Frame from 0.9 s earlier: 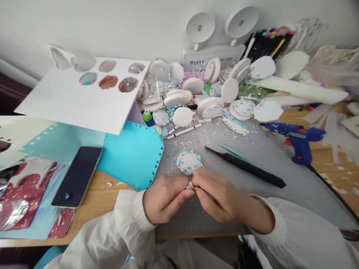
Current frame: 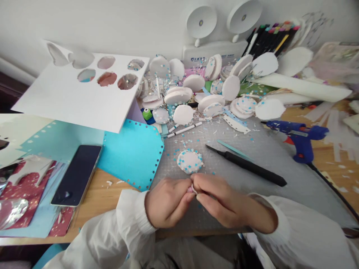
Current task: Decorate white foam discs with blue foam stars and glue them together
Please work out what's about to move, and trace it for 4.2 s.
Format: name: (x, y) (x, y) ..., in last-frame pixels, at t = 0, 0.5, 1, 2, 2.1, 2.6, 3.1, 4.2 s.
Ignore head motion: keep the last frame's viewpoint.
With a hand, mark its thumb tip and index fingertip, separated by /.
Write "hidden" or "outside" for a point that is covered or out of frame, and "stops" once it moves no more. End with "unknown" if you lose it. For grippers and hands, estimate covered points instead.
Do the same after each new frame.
left hand: (195, 197)/(189, 204) (196, 198)/(190, 204) (196, 197)/(192, 204) (195, 195)/(191, 201) (195, 194)/(191, 202) (197, 201)/(193, 206) (195, 200)/(192, 206) (195, 194)/(182, 206)

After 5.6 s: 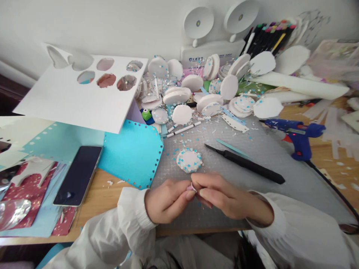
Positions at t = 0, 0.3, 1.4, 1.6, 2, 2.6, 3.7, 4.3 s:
left hand: (195, 196)/(188, 207) (197, 202)/(188, 207) (194, 196)/(187, 199) (194, 196)/(188, 202) (197, 201)/(191, 203) (195, 195)/(188, 199) (193, 180)/(190, 196) (195, 180)/(188, 196)
right hand: (197, 189)/(211, 199) (195, 191)/(208, 203) (193, 192)/(201, 197) (194, 187)/(203, 200) (199, 194)/(208, 200) (196, 194)/(207, 202) (196, 187)/(209, 198) (197, 189)/(206, 198)

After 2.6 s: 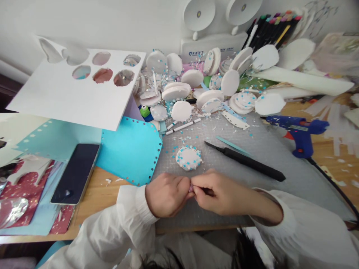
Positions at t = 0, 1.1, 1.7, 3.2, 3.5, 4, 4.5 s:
small pink and white scrap: (191, 189) (194, 181) (195, 183) (192, 177) (190, 181) (191, 181) (193, 188)
left hand: (195, 193)/(187, 197) (193, 178)/(189, 195) (194, 178)/(187, 194) (196, 178)/(192, 194) (195, 185)/(192, 197) (193, 186)/(189, 196) (194, 188)/(180, 204)
right hand: (196, 192)/(206, 200) (196, 185)/(208, 196) (197, 187)/(206, 197) (195, 185)/(193, 192) (196, 188)/(197, 196) (192, 186)/(201, 196) (195, 191)/(206, 198)

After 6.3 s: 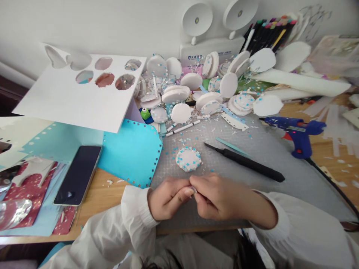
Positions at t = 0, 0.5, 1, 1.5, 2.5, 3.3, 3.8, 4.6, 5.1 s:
small pink and white scrap: (193, 190) (193, 190) (187, 183) (188, 185) (189, 178) (193, 170) (189, 173) (191, 189) (191, 190)
left hand: (195, 191)/(185, 203) (195, 192)/(187, 203) (192, 187)/(182, 191) (191, 186)/(181, 190) (191, 183)/(190, 187) (186, 180)/(199, 172) (188, 181)/(189, 175) (194, 194)/(190, 201) (194, 197)/(196, 199)
right hand: (198, 194)/(199, 200) (198, 194)/(201, 200) (190, 189)/(199, 192) (193, 187)/(192, 192) (196, 183)/(197, 192) (189, 179)/(199, 188) (195, 179)/(192, 182) (191, 198)/(203, 198) (195, 193)/(206, 202)

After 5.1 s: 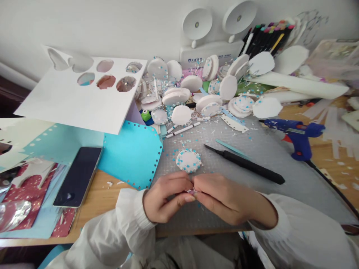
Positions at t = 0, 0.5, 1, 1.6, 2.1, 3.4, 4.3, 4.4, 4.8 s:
small pink and white scrap: (192, 192) (192, 193) (193, 190) (196, 189) (193, 186) (200, 237) (185, 188) (185, 189) (187, 193)
left hand: (195, 199)/(197, 201) (196, 201)/(194, 205) (197, 196)/(190, 206) (195, 186)/(188, 203) (195, 182)/(188, 200) (205, 248)/(196, 257) (186, 187)/(187, 204) (186, 188)/(187, 203) (188, 193)/(184, 204)
right hand: (195, 195)/(206, 205) (200, 193)/(208, 208) (201, 193)/(207, 208) (197, 191)/(205, 201) (197, 191)/(194, 194) (202, 247)/(213, 257) (194, 197)/(184, 193) (192, 196)/(184, 194) (186, 203)/(184, 199)

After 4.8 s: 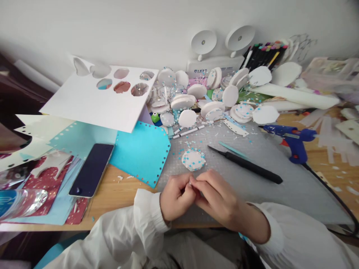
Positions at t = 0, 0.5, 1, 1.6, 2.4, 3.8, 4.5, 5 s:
small pink and white scrap: (194, 183) (196, 188) (199, 194) hidden hidden (195, 181) (201, 189) (204, 189)
left hand: (194, 184)/(191, 194) (199, 191)/(195, 201) (199, 200)/(196, 208) (197, 205)/(192, 211) (205, 202)/(188, 205) (206, 190)/(197, 193) (210, 196)/(196, 203) (212, 192)/(201, 203)
right hand: (193, 192)/(191, 188) (200, 192)/(190, 177) (201, 201)/(181, 179) (198, 206)/(189, 200) (202, 202)/(190, 193) (200, 182)/(205, 191) (206, 187)/(211, 199) (209, 185)/(208, 197)

